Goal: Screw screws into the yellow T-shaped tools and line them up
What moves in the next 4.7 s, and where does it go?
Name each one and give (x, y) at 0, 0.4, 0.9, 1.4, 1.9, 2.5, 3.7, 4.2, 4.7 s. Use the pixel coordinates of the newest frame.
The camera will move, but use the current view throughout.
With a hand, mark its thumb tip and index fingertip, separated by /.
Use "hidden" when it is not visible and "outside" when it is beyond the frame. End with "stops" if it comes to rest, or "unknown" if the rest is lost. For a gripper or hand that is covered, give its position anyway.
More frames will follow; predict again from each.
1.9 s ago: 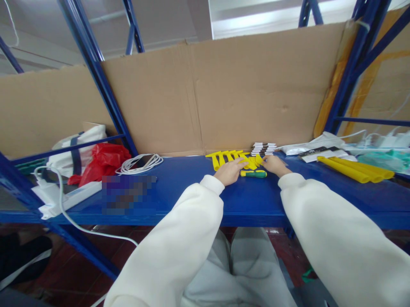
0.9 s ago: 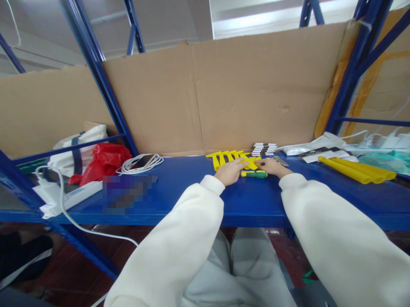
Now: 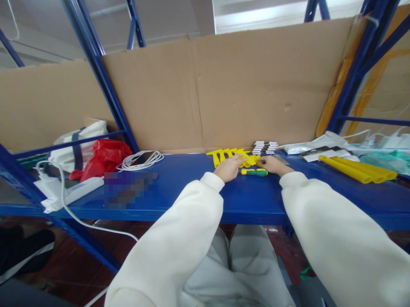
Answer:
yellow T-shaped tool: (247, 159) (247, 159) (246, 159) (246, 159) (244, 159) (243, 156) (236, 143) (208, 156) (208, 157)
left hand: (236, 165)/(247, 160) (236, 165)/(247, 160) (236, 166)/(247, 160) (236, 167)/(247, 161) (235, 168)/(246, 162) (232, 165)/(241, 154) (228, 155)/(231, 145) (213, 162)/(213, 159) (216, 168)/(214, 163)
right hand: (257, 164)/(253, 162) (258, 164)/(252, 161) (258, 163)/(254, 164) (257, 164)/(252, 164) (250, 155)/(247, 154) (252, 154)/(250, 149) (270, 142)/(271, 143) (265, 149)/(267, 144) (263, 149)/(266, 146)

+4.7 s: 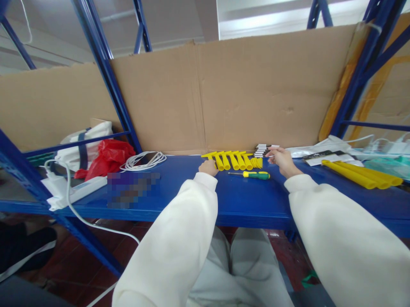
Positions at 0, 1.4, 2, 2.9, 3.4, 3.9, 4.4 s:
yellow T-shaped tool: (347, 173) (347, 173) (347, 173) (347, 173) (354, 178) (345, 172) (272, 135)
black and white packaging card: (318, 159) (318, 159) (318, 159) (318, 159) (318, 159) (327, 154) (273, 130)
left hand: (219, 169)/(217, 164) (219, 169)/(218, 163) (215, 168)/(216, 163) (223, 163)/(229, 158) (226, 162)/(233, 160) (226, 162)/(234, 158) (230, 155)/(226, 141)
right hand: (266, 152)/(268, 149) (267, 154)/(266, 150) (268, 154)/(265, 150) (306, 160)/(319, 157) (315, 163)/(322, 158) (322, 163)/(328, 156) (278, 143)/(276, 133)

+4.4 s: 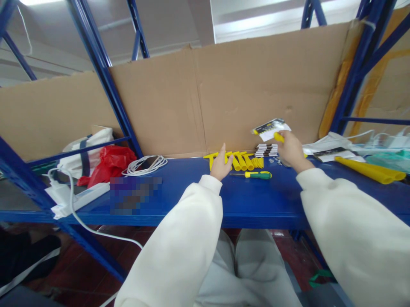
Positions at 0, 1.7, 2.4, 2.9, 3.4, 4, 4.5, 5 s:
yellow T-shaped tool: (272, 135) (221, 157) (219, 160) (214, 160) (218, 162) (222, 164) stops
black and white packaging card: (272, 130) (227, 151) (229, 159) (249, 145) (267, 146) (267, 138) (265, 145) (266, 144)
left hand: (231, 156)/(226, 143) (210, 147)/(214, 146) (215, 152)/(209, 147) (212, 154)/(203, 150) (217, 154)/(212, 151) (224, 155)/(220, 152) (225, 157)/(221, 152) (228, 159)/(224, 152)
right hand: (278, 142)/(276, 133) (234, 151)/(241, 155) (235, 148)/(242, 155) (258, 142)/(262, 145) (276, 147)/(277, 144) (273, 138)/(277, 135) (270, 141)/(273, 141) (251, 157)/(256, 159)

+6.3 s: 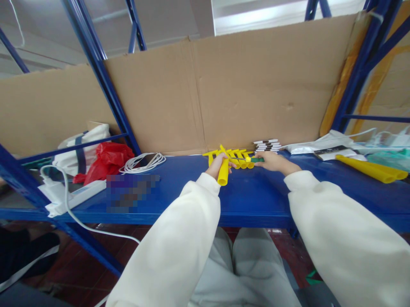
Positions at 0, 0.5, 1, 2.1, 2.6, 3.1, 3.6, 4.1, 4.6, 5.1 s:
left hand: (228, 155)/(231, 156) (227, 155)/(231, 156) (227, 154)/(232, 155) (230, 156)/(232, 156) (231, 158)/(235, 158) (232, 156)/(237, 164) (231, 154)/(236, 161) (230, 153)/(234, 161) stops

